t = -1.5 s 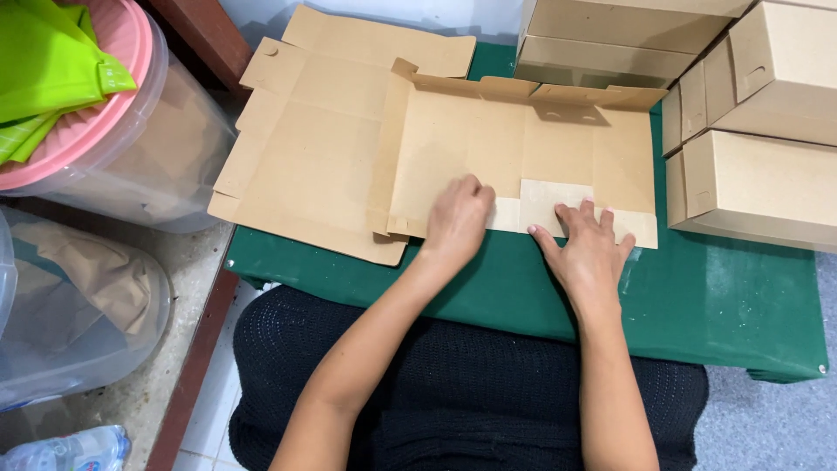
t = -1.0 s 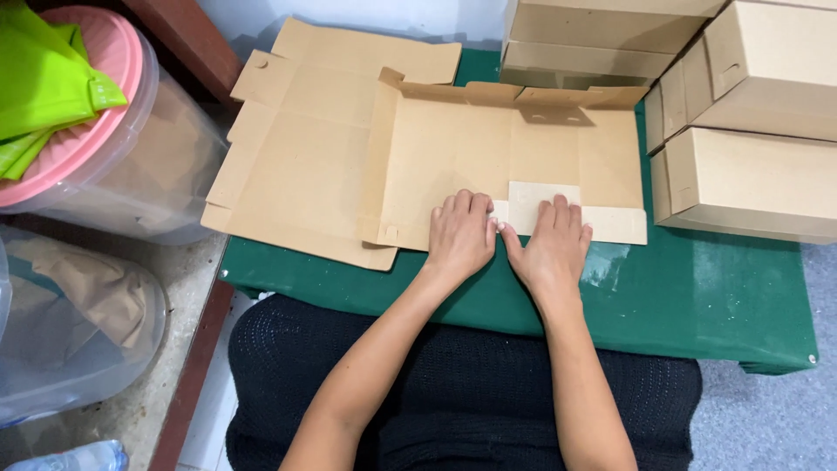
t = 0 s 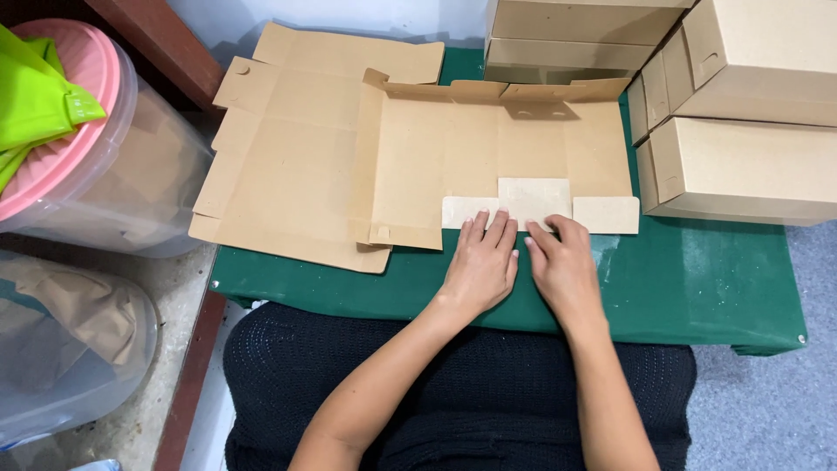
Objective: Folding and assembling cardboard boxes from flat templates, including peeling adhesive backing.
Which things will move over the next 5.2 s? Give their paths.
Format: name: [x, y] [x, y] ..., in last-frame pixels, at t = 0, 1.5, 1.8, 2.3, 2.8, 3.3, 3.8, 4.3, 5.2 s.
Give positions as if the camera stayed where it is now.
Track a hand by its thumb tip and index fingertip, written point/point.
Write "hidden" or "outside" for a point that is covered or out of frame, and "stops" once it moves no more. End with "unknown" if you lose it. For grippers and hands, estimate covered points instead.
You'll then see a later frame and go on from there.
left hand: [515, 250]/[515, 218] [548, 266]/[529, 220] [541, 266]/[530, 219] [522, 256]/[502, 217] [527, 260]/[500, 216] [501, 262]/[503, 220] [413, 231]/[420, 226] [417, 216]/[425, 206] [425, 221]/[433, 200]
right hand: [528, 240]/[528, 224] [596, 248]/[618, 224] [549, 251]/[561, 220] [542, 251]/[552, 219] [543, 227]/[549, 223] [506, 237]/[508, 217] [494, 232]/[510, 221] [497, 237]/[506, 189] [451, 230]/[428, 215]

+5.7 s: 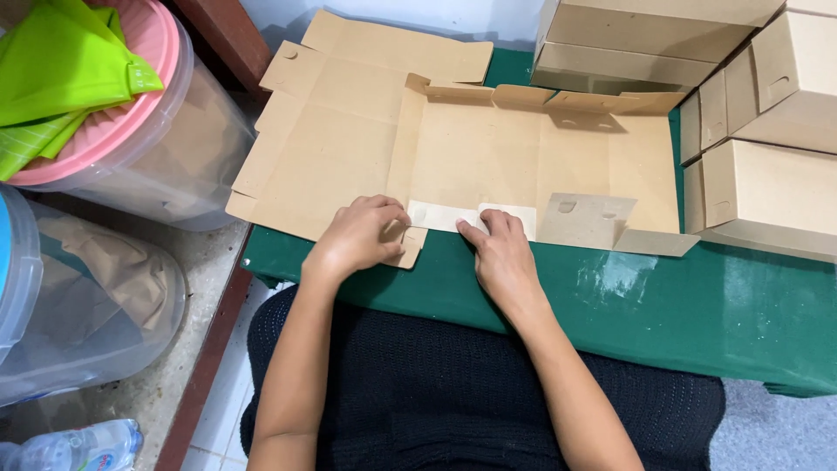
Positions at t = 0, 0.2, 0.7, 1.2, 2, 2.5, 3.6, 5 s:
left hand: [398, 250]/[404, 227] [390, 213]/[394, 208] [402, 211]/[407, 201] [420, 229]/[424, 224] [454, 222]/[423, 215] [466, 228]/[450, 225] [520, 230]/[504, 221] [507, 225]/[498, 221]
right hand: [482, 237]/[458, 227] [481, 238]/[459, 228] [481, 239]/[460, 228] [481, 240]/[461, 229] [482, 239]/[465, 229] [490, 233]/[482, 231] [547, 227]/[552, 238] [613, 247]/[615, 248]

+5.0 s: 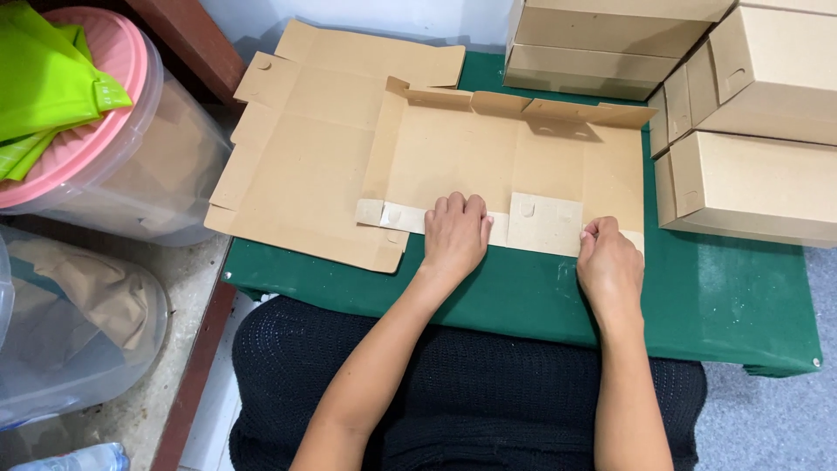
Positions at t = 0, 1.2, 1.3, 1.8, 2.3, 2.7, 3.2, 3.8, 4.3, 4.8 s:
brown cardboard box template: [513, 170] [488, 175] [491, 170] [491, 182] [488, 181] [489, 183] [489, 185] [499, 180] [495, 179] [502, 182]
left hand: [486, 221]/[477, 217] [561, 174]/[559, 110] [566, 171]/[560, 119] [563, 183]/[547, 165] [573, 171]/[574, 144] [570, 173]/[574, 144] [554, 166]/[574, 127] [519, 133]/[508, 101] [523, 156]/[503, 134] [518, 147]/[517, 129]
right hand: [589, 236]/[592, 238] [577, 243]/[580, 238] [586, 217]/[588, 212] [587, 150]/[598, 105] [587, 155]/[582, 145] [591, 151]/[602, 132] [570, 153]/[562, 144] [548, 160]/[564, 142] [545, 161]/[553, 136] [532, 155]/[522, 133]

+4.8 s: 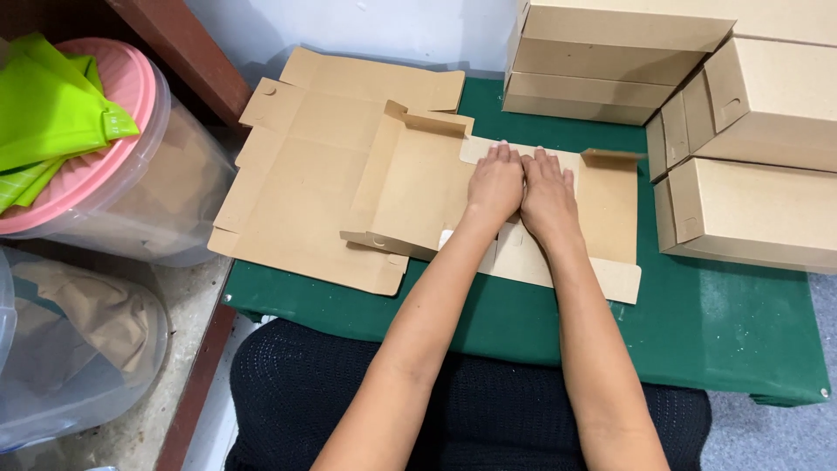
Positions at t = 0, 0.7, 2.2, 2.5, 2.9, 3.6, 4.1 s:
brown cardboard box template: [500, 204] [497, 203] [500, 209] [504, 208] [501, 198] [518, 175] [545, 181]
left hand: [515, 170]/[514, 152] [456, 172]/[450, 138] [445, 159]/[424, 140] [381, 202]/[360, 187] [377, 200]/[374, 175] [471, 90]/[489, 80] [542, 56]/[547, 52]
right hand: [528, 179]/[519, 157] [502, 180]/[503, 164] [521, 172]/[517, 160] [600, 154]/[607, 126] [613, 180]/[615, 157] [623, 212]/[629, 217] [618, 277]/[622, 282]

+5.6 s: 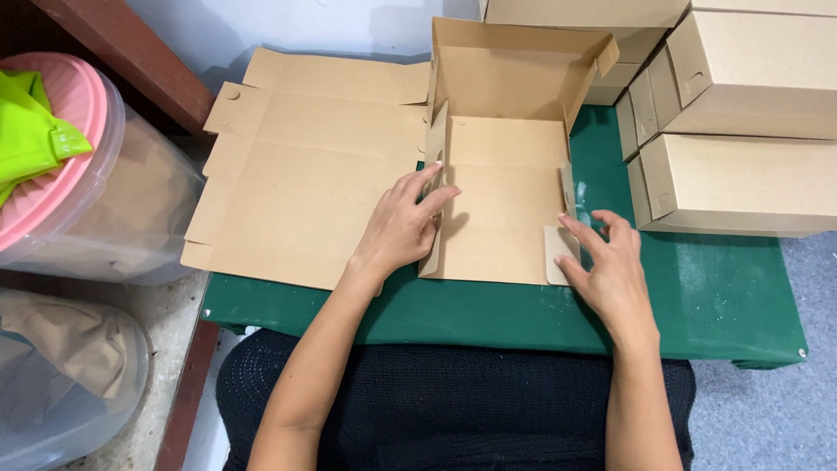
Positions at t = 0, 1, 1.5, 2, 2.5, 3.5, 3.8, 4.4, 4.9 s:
brown cardboard box template: [504, 164] [514, 141] [505, 146] stops
left hand: [425, 218]/[456, 190] [422, 251]/[426, 185] [432, 224]/[429, 204] [434, 225]/[429, 199] [429, 205]/[429, 199] [417, 210]/[413, 181] [423, 209]/[418, 181] [431, 209]/[425, 193] [424, 199]/[436, 200]
right hand: [561, 261]/[564, 218] [589, 229]/[603, 221] [568, 219]/[590, 185] [460, 218]/[457, 204] [440, 211]/[442, 206] [442, 207]/[458, 230] [449, 203]/[451, 231] [445, 210]/[451, 219] [446, 203]/[450, 222]

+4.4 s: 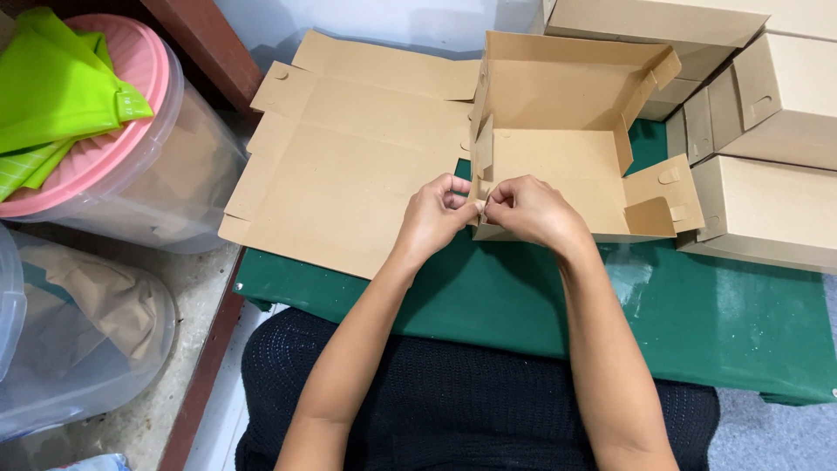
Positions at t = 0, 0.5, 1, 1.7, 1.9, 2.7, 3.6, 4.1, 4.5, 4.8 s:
left hand: [475, 209]/[470, 193] [471, 199]/[484, 201] [486, 185]/[479, 198] [483, 196]/[486, 207] [482, 203]/[484, 214] [554, 225]/[588, 204] [629, 237]/[624, 247] [625, 231]/[635, 221] stops
right hand: [490, 212]/[494, 222] [492, 205]/[493, 225] [495, 206]/[507, 227] [501, 213]/[508, 230] [515, 206]/[513, 211] [663, 228]/[684, 203] [643, 242]/[640, 258] [639, 236]/[639, 245] [639, 237]/[638, 246] [635, 238]/[632, 244]

